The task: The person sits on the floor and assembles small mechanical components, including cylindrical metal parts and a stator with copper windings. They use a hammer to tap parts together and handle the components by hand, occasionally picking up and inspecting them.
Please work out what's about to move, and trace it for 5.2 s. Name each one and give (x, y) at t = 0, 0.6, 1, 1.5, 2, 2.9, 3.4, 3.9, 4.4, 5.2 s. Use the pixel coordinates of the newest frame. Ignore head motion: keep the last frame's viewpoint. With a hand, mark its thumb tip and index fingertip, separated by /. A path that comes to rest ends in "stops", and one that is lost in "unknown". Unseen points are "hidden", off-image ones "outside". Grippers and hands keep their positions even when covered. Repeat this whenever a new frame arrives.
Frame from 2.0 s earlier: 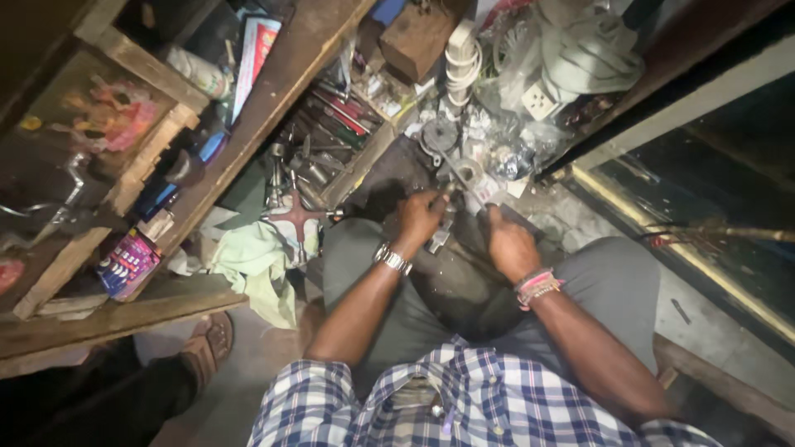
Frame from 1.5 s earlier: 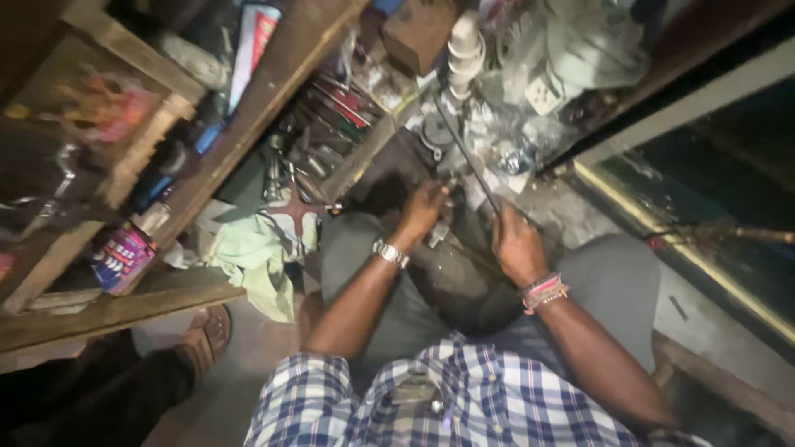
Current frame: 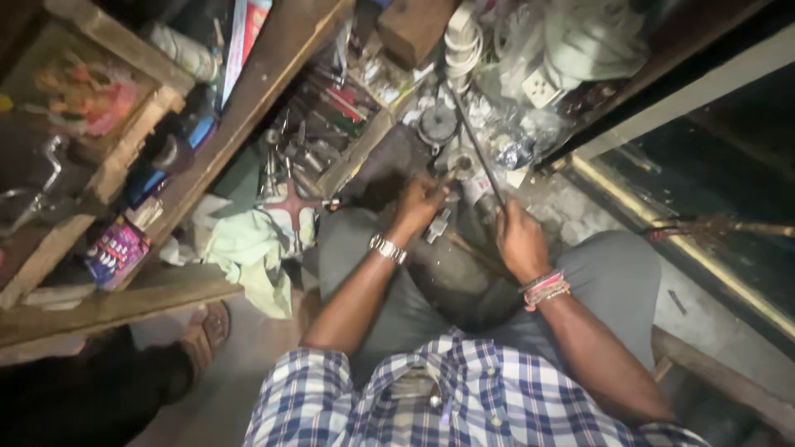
long flat metal file: (476, 147) (462, 153) (464, 170) (472, 149) (460, 152) (453, 162) (480, 134) (456, 157) stops
left hand: (446, 185)/(436, 187) (440, 182)/(439, 191) (436, 178)/(439, 192) (445, 179)/(437, 171) (451, 175)/(447, 168) (450, 172)/(446, 179) (447, 176)/(442, 178) (445, 170)/(444, 178) stops

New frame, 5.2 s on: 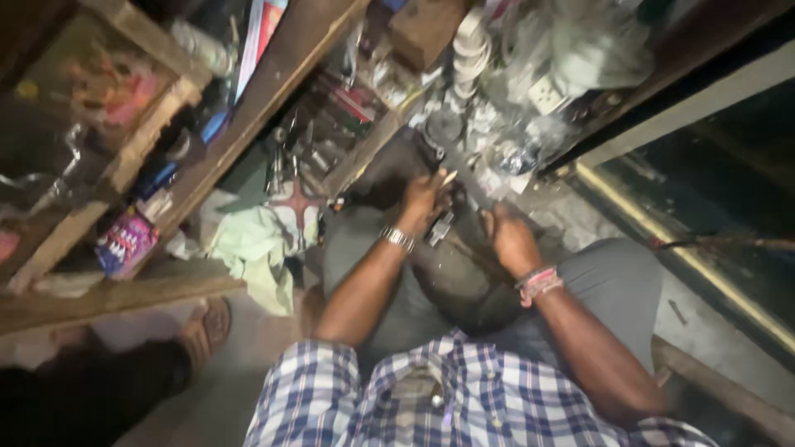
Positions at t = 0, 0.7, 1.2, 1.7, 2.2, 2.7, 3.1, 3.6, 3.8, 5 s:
long flat metal file: (458, 169) (476, 171) (476, 164) (498, 142) (501, 146) (469, 151) (475, 177) (494, 148) (471, 156) (491, 162)
right hand: (489, 215)/(498, 214) (492, 215)/(501, 214) (497, 212)/(503, 213) (512, 207)/(517, 216) (512, 208)/(520, 214) (505, 218)/(512, 205) (501, 221)/(506, 204) (508, 217)/(512, 209) (506, 225)/(505, 207) (503, 222)/(510, 207)

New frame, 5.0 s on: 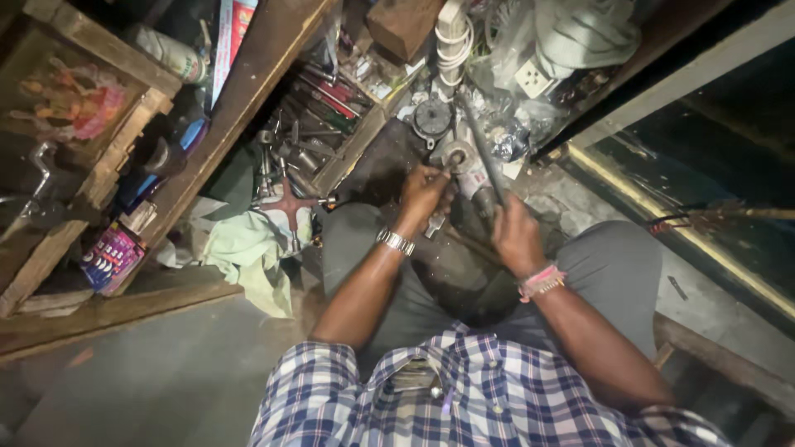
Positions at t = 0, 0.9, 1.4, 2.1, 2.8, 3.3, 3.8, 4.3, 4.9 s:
short metal shaft: (446, 170) (445, 169) (447, 176) (448, 173) (442, 164) (474, 182) (467, 202) (462, 217) (462, 217)
left hand: (447, 174)/(444, 180) (442, 170)/(449, 178) (445, 168)/(447, 176) (446, 171)/(446, 176) (451, 170)/(446, 157) (467, 188)/(467, 175) (460, 203)/(458, 198) (436, 191)/(442, 186) (348, 192)/(342, 192)
right hand: (496, 208)/(502, 193) (497, 205)/(503, 188) (500, 210)/(501, 189) (484, 197)/(489, 174) (446, 150)/(444, 121) (492, 190)/(491, 173) (512, 210)/(515, 189) (526, 205)/(528, 184) (493, 204)/(497, 183)

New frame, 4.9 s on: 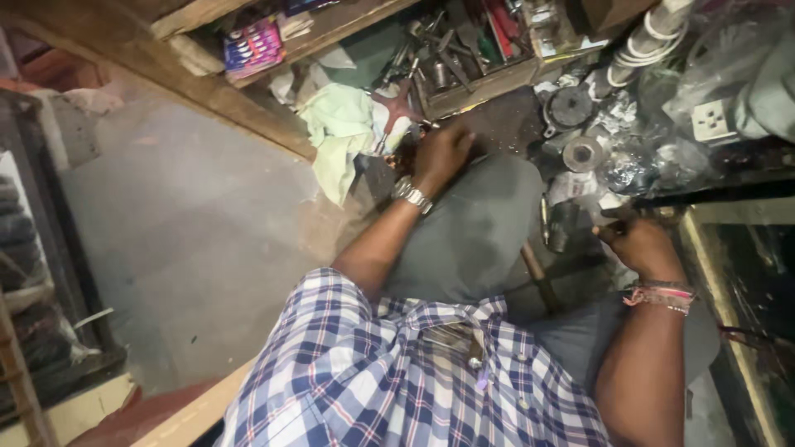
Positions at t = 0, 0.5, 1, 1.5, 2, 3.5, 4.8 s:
red cross-shaped socket wrench: (397, 107) (406, 96) (460, 90) (445, 30) stops
pale green cloth: (338, 130) (338, 130) (338, 130) (338, 130) (326, 128) (372, 226) (372, 226)
newspaper wrapping sheet: (389, 127) (389, 127) (389, 127) (389, 127) (400, 146) (588, 123) (618, 135)
stator with copper windings: hidden hidden hidden hidden hidden (607, 130) (622, 174)
left hand: (473, 140)/(467, 137) (408, 140)/(390, 134) (460, 109)/(449, 101) (394, 164)/(387, 106) (397, 176)/(403, 112) (548, 97)/(594, 96) (570, 125)/(605, 128)
right hand: (595, 233)/(611, 217) (590, 231)/(602, 216) (587, 234)/(597, 220) (586, 233)/(597, 217) (585, 236)/(598, 223) (637, 223)/(657, 213) (535, 135)/(586, 94)

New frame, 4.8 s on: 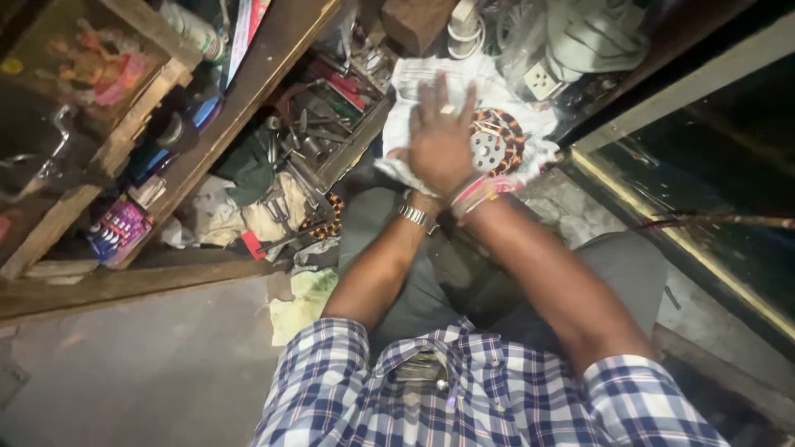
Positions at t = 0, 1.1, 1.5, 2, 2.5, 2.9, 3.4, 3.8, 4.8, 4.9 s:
pale green cloth: (302, 304) (302, 304) (302, 304) (302, 304) (302, 304) (302, 304) (302, 304) (302, 304) (305, 301) (316, 292)
newspaper wrapping sheet: (462, 120) (462, 145) (460, 145) (458, 140) (451, 130) (440, 129) (322, 137) (235, 155) hidden hidden
stator with copper windings: (488, 145) (486, 167) (483, 170) (484, 171) (522, 151) (534, 147) (557, 121) (544, 123) (531, 128) (529, 127)
left hand: (426, 128)/(455, 116) (426, 148)/(451, 138) (422, 151)/(445, 140) (422, 150)/(445, 139) (421, 138)/(444, 127) (418, 135)/(437, 125) (265, 159)/(256, 133) (200, 151)/(182, 130) (334, 289)/(326, 263) (331, 274)/(328, 258)
right hand: (395, 155)/(414, 104) (513, 175)/(519, 165) (507, 183)/(514, 169) (505, 184)/(503, 171) (531, 172)/(550, 150) (552, 165)/(571, 149) (558, 141)/(591, 123) (546, 147)/(582, 119) (536, 147)/(568, 117) (537, 148)/(566, 117)

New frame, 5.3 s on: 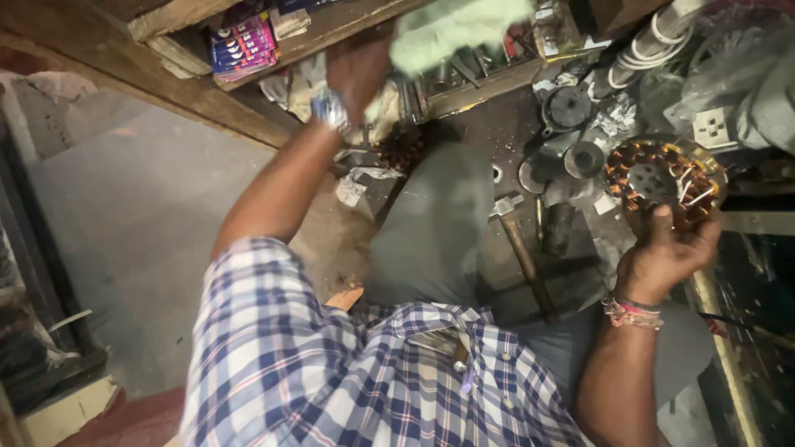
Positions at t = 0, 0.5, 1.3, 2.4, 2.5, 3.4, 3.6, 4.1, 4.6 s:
pale green cloth: (457, 27) (447, 48) (431, 41) (411, 59) stops
stator with copper windings: (662, 181) (688, 184) (663, 186) (607, 202) (609, 198) (612, 212) (613, 216) (589, 179) (566, 115)
left hand: (371, 54)/(381, 24) (379, 48)/(388, 30) (421, 40)/(424, 31) (582, 180)/(597, 165) (585, 180)/(600, 164) (578, 250)/(611, 154) (583, 261)/(634, 171) (545, 147)/(600, 164) (509, 99)/(577, 105)
right hand: (657, 209)/(701, 198) (673, 213)/(722, 199) (668, 214)/(677, 197) (633, 219)/(635, 203) (631, 221)/(634, 203) (648, 225)/(633, 226) (647, 230)/(633, 225) (644, 235)/(634, 225) (542, 243)/(542, 245)

